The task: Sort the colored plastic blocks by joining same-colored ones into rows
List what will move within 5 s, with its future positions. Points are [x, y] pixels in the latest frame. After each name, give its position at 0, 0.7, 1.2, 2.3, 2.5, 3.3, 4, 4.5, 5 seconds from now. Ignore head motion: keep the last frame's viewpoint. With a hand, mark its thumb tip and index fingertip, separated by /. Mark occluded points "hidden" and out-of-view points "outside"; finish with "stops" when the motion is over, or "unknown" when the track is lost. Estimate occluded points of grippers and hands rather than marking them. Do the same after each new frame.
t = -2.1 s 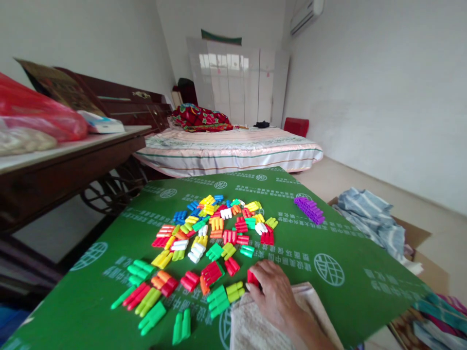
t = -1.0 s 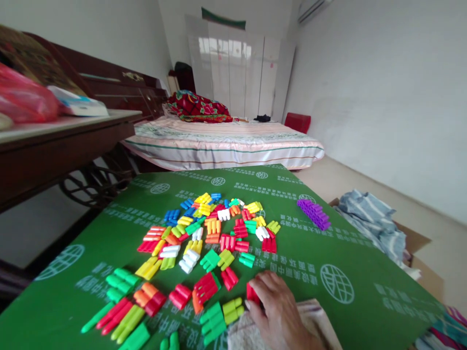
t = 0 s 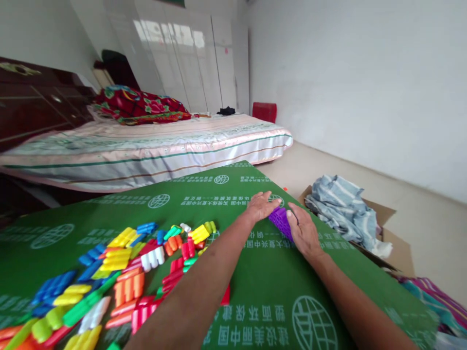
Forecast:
row of purple blocks: [281, 221] [283, 222] [286, 226] [296, 235] [297, 235] [297, 233] [293, 248] stops
left hand: [281, 199]/[269, 193] [284, 201]/[279, 207] [289, 208]/[282, 211] [296, 211]/[291, 219] [296, 211]/[290, 212] [281, 206]/[276, 221] outside/[141, 320] unknown
right hand: [289, 214]/[286, 205] [287, 212]/[282, 207] [290, 215]/[284, 211] [300, 225]/[295, 219] [301, 225]/[296, 219] [320, 218]/[306, 220] [332, 225]/[323, 230] outside outside

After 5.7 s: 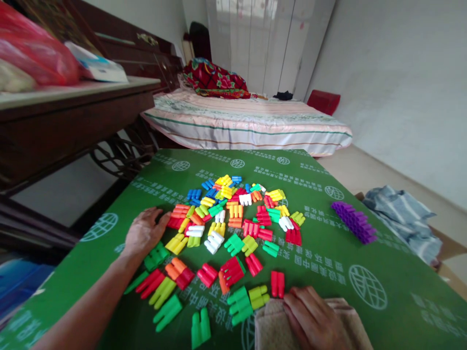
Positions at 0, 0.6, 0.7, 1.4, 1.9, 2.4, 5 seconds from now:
yellow plastic block: [276, 194] [276, 194] [276, 194] [276, 194] [276, 194] [276, 194] [320, 192]
left hand: [169, 216]/[164, 213] [173, 216]/[168, 214] [171, 215]/[168, 213] [176, 213]/[169, 209] [174, 202]/[163, 199] [174, 201]/[163, 198] unknown
right hand: [295, 310]/[284, 299] [296, 293]/[276, 285] [295, 291]/[276, 284] [287, 289]/[276, 281] [285, 289]/[276, 282] [285, 288]/[276, 284] [318, 194]/[318, 192]

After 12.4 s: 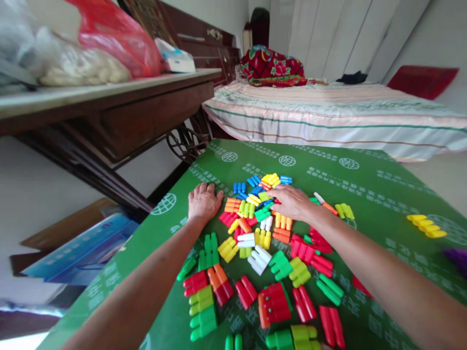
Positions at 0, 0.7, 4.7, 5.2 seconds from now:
right hand: [272, 207]/[267, 200] [230, 235]/[225, 233] [400, 205]/[398, 200] [400, 206]/[402, 201]

